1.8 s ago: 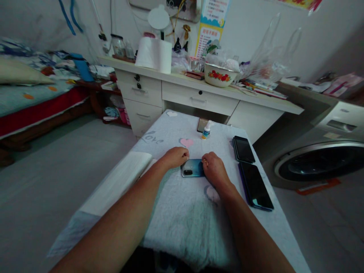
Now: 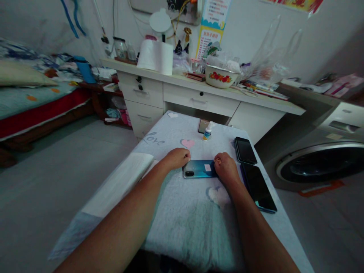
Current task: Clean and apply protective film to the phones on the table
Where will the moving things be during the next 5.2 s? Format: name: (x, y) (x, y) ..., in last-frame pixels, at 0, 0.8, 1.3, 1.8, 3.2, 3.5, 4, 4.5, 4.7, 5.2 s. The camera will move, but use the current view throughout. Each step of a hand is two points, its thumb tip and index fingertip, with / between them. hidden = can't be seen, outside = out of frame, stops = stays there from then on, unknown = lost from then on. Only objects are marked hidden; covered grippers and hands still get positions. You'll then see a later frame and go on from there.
right hand: (218, 160)/(214, 161) (213, 160)/(209, 162) (200, 163)/(197, 166) (214, 160)/(211, 162) (200, 159)/(197, 161) (207, 159)/(204, 162) (221, 160)/(218, 163) (207, 160)/(204, 162) (202, 161)/(199, 162) (210, 160)/(207, 162)

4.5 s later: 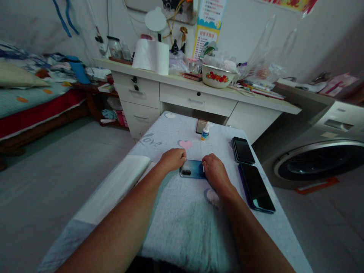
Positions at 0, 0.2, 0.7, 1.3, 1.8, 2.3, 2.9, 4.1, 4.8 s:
small crumpled cleaning wipe: hidden hidden hidden (220, 166) (223, 176) (219, 165) hidden hidden hidden
right hand: (205, 161)/(202, 164) (200, 162)/(197, 164) (208, 161)/(205, 163) (220, 166)/(216, 168) (222, 180)/(220, 182) (219, 165)/(216, 167) (203, 160)/(201, 163) (207, 160)/(204, 163) (203, 161)/(200, 163)

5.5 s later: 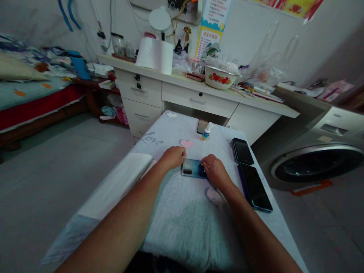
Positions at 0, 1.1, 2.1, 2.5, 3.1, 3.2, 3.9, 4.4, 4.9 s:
small crumpled cleaning wipe: hidden (212, 167) (219, 167) hidden hidden hidden (221, 165) (224, 175) (220, 165)
right hand: (204, 163)/(201, 165) (212, 165)/(207, 166) (219, 165)/(216, 167) (213, 162)/(211, 165) (200, 162)/(196, 164) (203, 162)/(199, 164) (221, 164)/(218, 166) (224, 178)/(221, 180) (221, 165)/(218, 166)

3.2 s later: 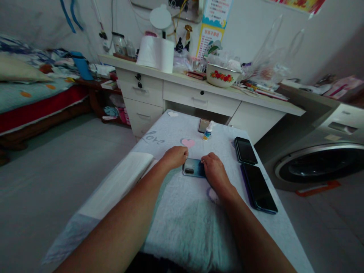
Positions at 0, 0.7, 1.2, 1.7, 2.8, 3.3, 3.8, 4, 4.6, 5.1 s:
small crumpled cleaning wipe: hidden (223, 165) (227, 175) (223, 164) hidden hidden hidden hidden hidden hidden
right hand: (204, 161)/(201, 163) (223, 164)/(220, 165) (227, 177)/(223, 179) (223, 164)/(220, 165) (208, 161)/(205, 162) (217, 160)/(215, 162) (201, 161)/(198, 163) (205, 161)/(202, 163) (222, 164)/(220, 165) (206, 163)/(203, 166)

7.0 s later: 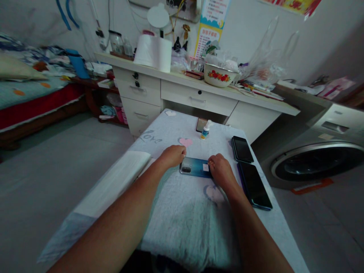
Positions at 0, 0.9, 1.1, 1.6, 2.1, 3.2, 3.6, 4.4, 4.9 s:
small crumpled cleaning wipe: (211, 163) (218, 164) (218, 169) (216, 167) (209, 166) (207, 167) (201, 169) (205, 170) (198, 172)
right hand: (211, 162)/(208, 163) (218, 163)/(215, 164) (217, 169)/(213, 171) (216, 167)/(212, 169) (208, 163)/(205, 165) (207, 165)/(204, 168) (202, 167)/(198, 169) (205, 168)/(202, 171) (198, 170)/(196, 173)

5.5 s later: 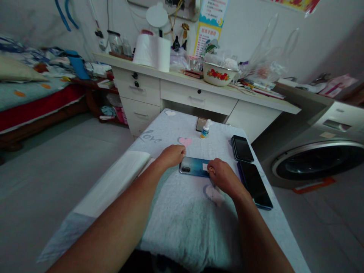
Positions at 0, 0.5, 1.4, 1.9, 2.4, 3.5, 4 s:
small crumpled cleaning wipe: (211, 171) (196, 172) (216, 175) (193, 175) (208, 176) (207, 175) (202, 172)
right hand: (211, 168)/(208, 172) (196, 170)/(193, 174) (216, 175)/(214, 180) (194, 173)/(192, 178) (210, 174)/(208, 180) (207, 173)/(205, 177) (202, 171)/(198, 174)

